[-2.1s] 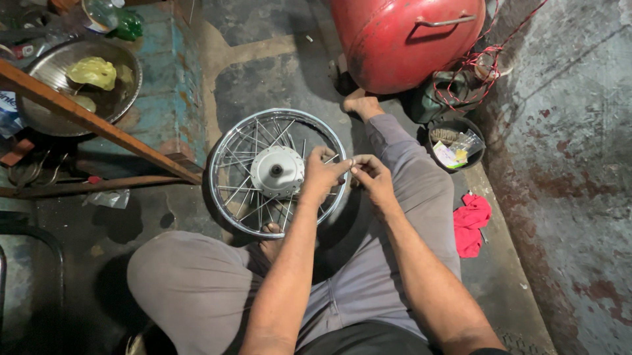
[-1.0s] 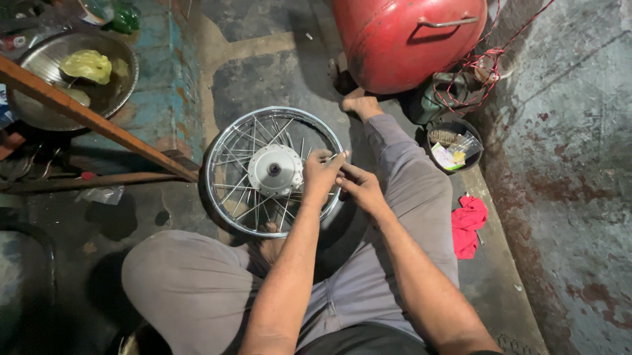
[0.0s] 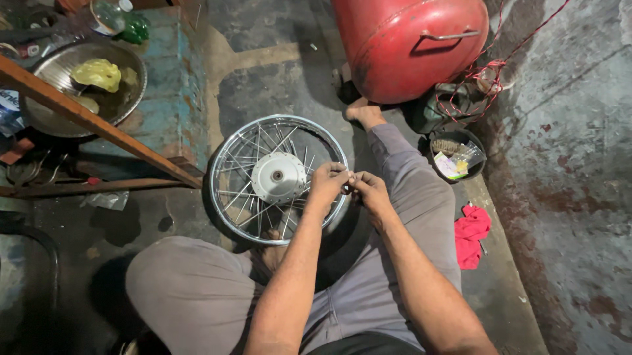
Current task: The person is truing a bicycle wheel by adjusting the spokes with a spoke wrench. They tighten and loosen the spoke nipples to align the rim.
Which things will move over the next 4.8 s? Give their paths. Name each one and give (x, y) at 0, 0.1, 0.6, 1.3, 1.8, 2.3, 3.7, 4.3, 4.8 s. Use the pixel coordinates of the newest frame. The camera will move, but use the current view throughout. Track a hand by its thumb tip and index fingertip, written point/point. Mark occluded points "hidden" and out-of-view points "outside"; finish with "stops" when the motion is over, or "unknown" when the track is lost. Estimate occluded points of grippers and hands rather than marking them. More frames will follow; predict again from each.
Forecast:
small dark spoke wrench: (347, 188) (358, 192) (361, 195) hidden hidden hidden hidden hidden hidden
left hand: (348, 171)/(346, 170) (347, 171)/(344, 173) (345, 178)/(342, 181) (262, 197)/(254, 204) (265, 203)/(254, 211) (257, 183)/(252, 187) (310, 182)/(310, 179) (317, 196)/(306, 173) (322, 193)/(320, 164)
right hand: (352, 178)/(352, 183) (355, 177)/(355, 181) (357, 177)/(356, 180) (350, 173)/(353, 175) (340, 168)/(351, 168) (328, 223)/(340, 230) (465, 158)/(462, 166) (419, 195)/(428, 185) (414, 195)/(421, 190)

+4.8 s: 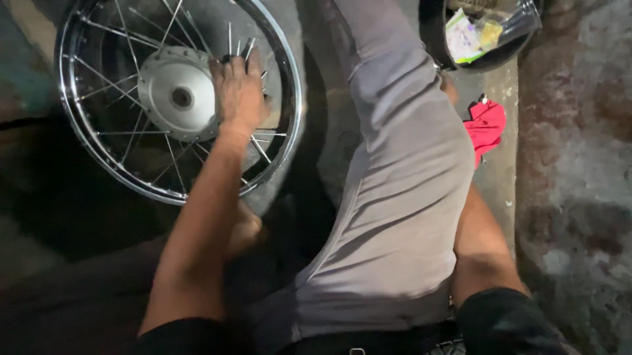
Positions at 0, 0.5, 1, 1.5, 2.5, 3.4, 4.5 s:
left hand: (265, 99)/(250, 49) (270, 82)/(270, 72) (183, 38)/(134, 21) (203, 35)/(177, 16) (271, 78)/(274, 76) (291, 97)/(294, 91) (286, 95)/(297, 93)
right hand: (405, 87)/(416, 76) (527, 63)/(518, 62) (335, 40)/(344, 45) (337, 39)/(345, 43) (323, 60)/(319, 55) (298, 94)/(291, 90) (303, 83)/(297, 88)

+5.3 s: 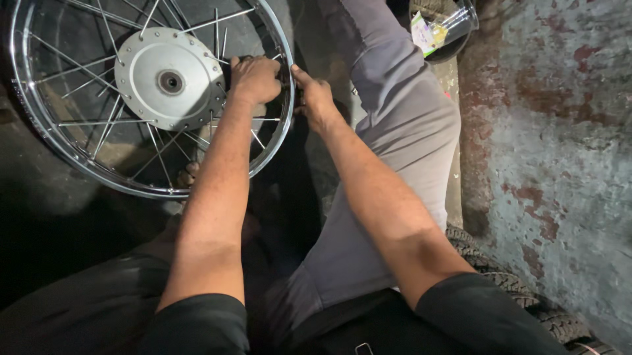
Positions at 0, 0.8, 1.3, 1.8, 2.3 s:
right hand: (290, 56)/(287, 77) (297, 222)/(320, 193) (384, 79)/(399, 88) outside/(432, 24) (290, 138)/(300, 135)

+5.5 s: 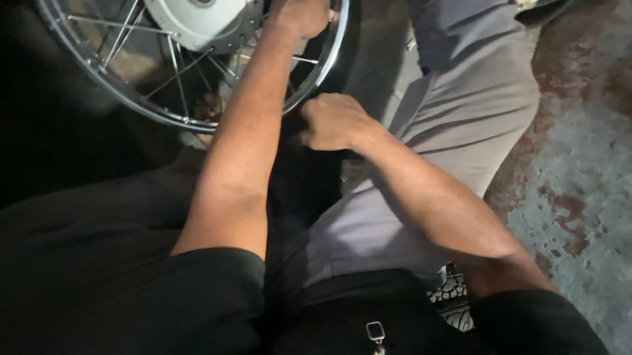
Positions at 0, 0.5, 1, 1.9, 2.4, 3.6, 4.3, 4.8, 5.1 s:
chrome spoked wheel with silver hub: (197, 15) outside outside outside outside outside stops
left hand: (339, 13)/(326, 7) (323, 22)/(324, 15) (312, 28)/(319, 15) (323, 27)/(319, 15) (323, 17)/(316, 19) outside outside outside outside
right hand: (307, 138)/(317, 126) (304, 131)/(317, 121) (300, 118)/(314, 110) (297, 120)/(312, 112) (296, 119)/(307, 113) outside outside outside outside

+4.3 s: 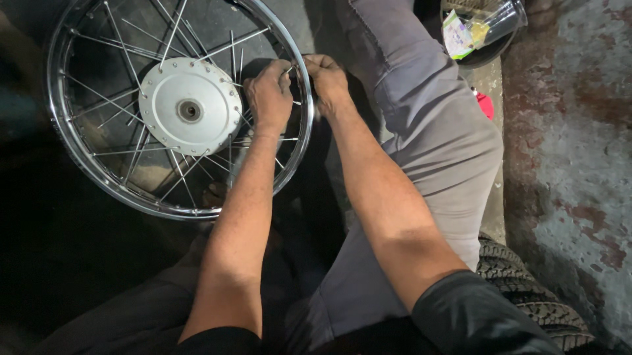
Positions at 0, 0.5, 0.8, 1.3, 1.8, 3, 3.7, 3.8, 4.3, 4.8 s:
left hand: (286, 77)/(288, 65) (286, 76)/(288, 65) (291, 75)/(288, 67) (294, 54)/(288, 54) (296, 60)/(289, 58) (291, 59)/(286, 60) (292, 64)/(287, 58) (291, 61)/(287, 59) (291, 57)/(286, 56) (294, 61)/(290, 59)
right hand: (294, 47)/(293, 48) (304, 30)/(295, 50) (302, 37)/(294, 59) (303, 54)/(308, 50) (294, 103)/(299, 93) (292, 120)/(298, 113) (292, 123)/(298, 113) (291, 123)/(297, 114) (293, 121)/(299, 112) (296, 122)/(302, 113)

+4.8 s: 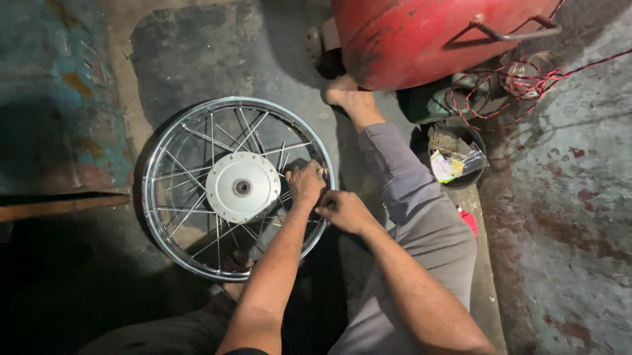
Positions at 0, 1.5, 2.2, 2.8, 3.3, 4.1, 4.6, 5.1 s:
left hand: (321, 170)/(318, 168) (320, 173)/(317, 169) (320, 172)/(318, 170) (319, 179)/(317, 171) (316, 169)/(315, 166) (206, 187)/(192, 193) (190, 178)/(191, 176) (279, 186)/(279, 171)
right hand: (318, 212)/(324, 206) (318, 212)/(323, 206) (318, 213)/(323, 207) (315, 232)/(324, 227) (314, 236)/(325, 233) (315, 207)/(321, 196) (297, 248)/(300, 250) (297, 247)/(300, 238)

